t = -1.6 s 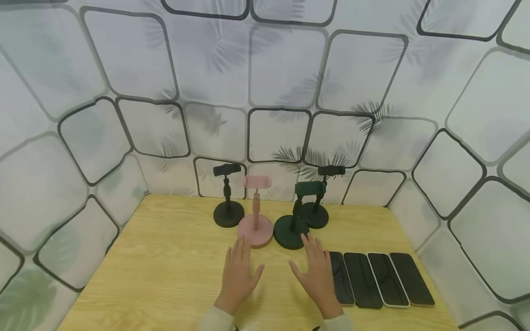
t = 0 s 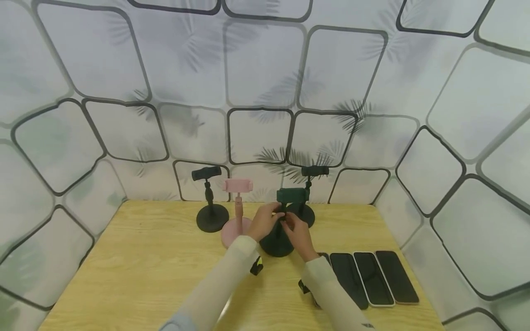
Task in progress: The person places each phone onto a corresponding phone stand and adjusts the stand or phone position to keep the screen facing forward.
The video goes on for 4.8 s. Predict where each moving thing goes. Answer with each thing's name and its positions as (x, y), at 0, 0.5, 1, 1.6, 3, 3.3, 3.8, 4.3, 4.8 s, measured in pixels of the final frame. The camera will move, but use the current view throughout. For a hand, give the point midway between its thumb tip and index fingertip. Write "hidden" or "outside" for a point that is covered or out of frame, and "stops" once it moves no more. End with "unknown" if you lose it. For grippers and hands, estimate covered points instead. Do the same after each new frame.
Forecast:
dark green phone stand: (282, 223) (276, 244) (268, 259) (262, 266) (254, 271) stops
phone in pink case: (325, 261) (325, 261) (325, 261) (325, 261) (325, 261) (325, 261) (325, 261) (325, 261) (308, 282)
left hand: (284, 208) (279, 231) (273, 246) (269, 253) (262, 258) (262, 258) (263, 253) (261, 256) (261, 257)
right hand: (281, 217) (276, 236) (271, 253) (293, 242) (246, 242) (247, 243) (266, 237) (312, 251) (310, 259)

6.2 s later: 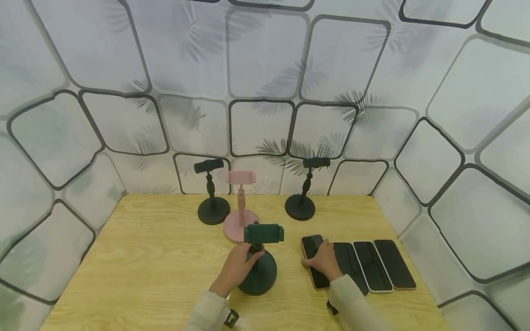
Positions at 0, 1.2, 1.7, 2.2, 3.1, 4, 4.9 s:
dark green phone stand: (259, 261) (259, 261) (259, 261) (258, 262) (264, 264) (268, 265) (266, 269)
phone in pink case: (316, 261) (316, 262) (313, 259) hidden (281, 231) (277, 223) (273, 219)
left hand: (265, 248) (265, 249) (264, 249) (265, 248) (274, 246) stops
right hand: (314, 250) (312, 255) (310, 253) (309, 227) (286, 224) (281, 222) (277, 224)

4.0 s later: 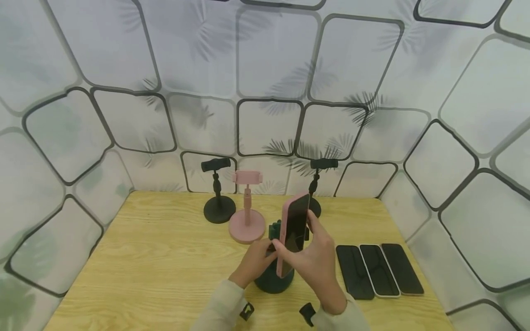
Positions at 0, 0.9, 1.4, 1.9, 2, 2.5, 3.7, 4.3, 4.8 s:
left hand: (282, 249) (281, 249) (283, 244) (275, 234) (276, 234) (273, 235) (274, 239) (272, 234) (273, 240)

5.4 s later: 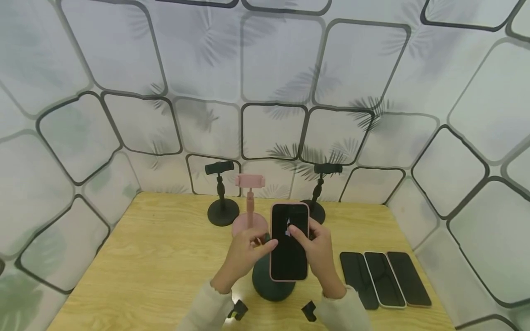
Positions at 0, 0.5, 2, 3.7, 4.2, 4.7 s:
dark green phone stand: (267, 271) (264, 272) (275, 288) (193, 258) (184, 228) (177, 206)
phone in pink case: (290, 242) (288, 243) (289, 243) (178, 220) (168, 191) (161, 170)
pink phone stand: (250, 210) (250, 210) (250, 210) (251, 214) (257, 223) (261, 234)
left hand: (270, 244) (279, 237) (286, 248) (185, 232) unknown
right hand: (290, 225) (293, 221) (310, 234) (249, 215) (254, 225) (258, 236)

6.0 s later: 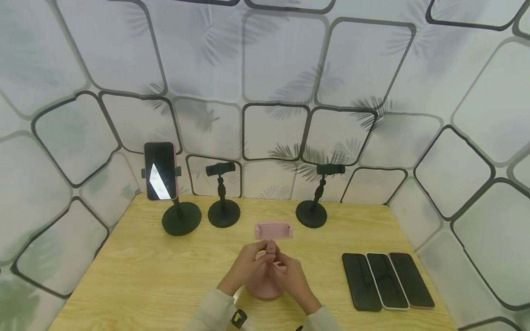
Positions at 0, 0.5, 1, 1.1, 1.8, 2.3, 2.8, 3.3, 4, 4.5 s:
pink phone stand: (270, 260) (272, 263) (276, 267) stops
left hand: (278, 252) (282, 254) (285, 258) (285, 259) (283, 264) stops
right hand: (269, 257) (296, 233) (269, 240) (269, 240) (268, 239) (268, 237) (270, 237) (303, 238) (358, 257) (369, 262)

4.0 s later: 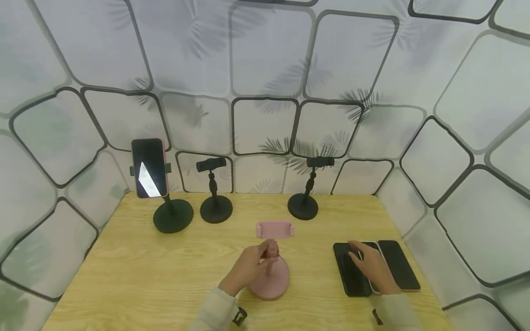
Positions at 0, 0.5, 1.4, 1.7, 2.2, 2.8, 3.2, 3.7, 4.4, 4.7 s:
phone in white case: (374, 267) (373, 267) (370, 270) (371, 271) (370, 271) (369, 271) (368, 272) (365, 273) (362, 270) (351, 254)
right hand: (348, 247) (359, 251) (358, 245) (360, 245) (359, 246) (360, 248) (360, 251) (358, 261) (355, 255) (347, 240)

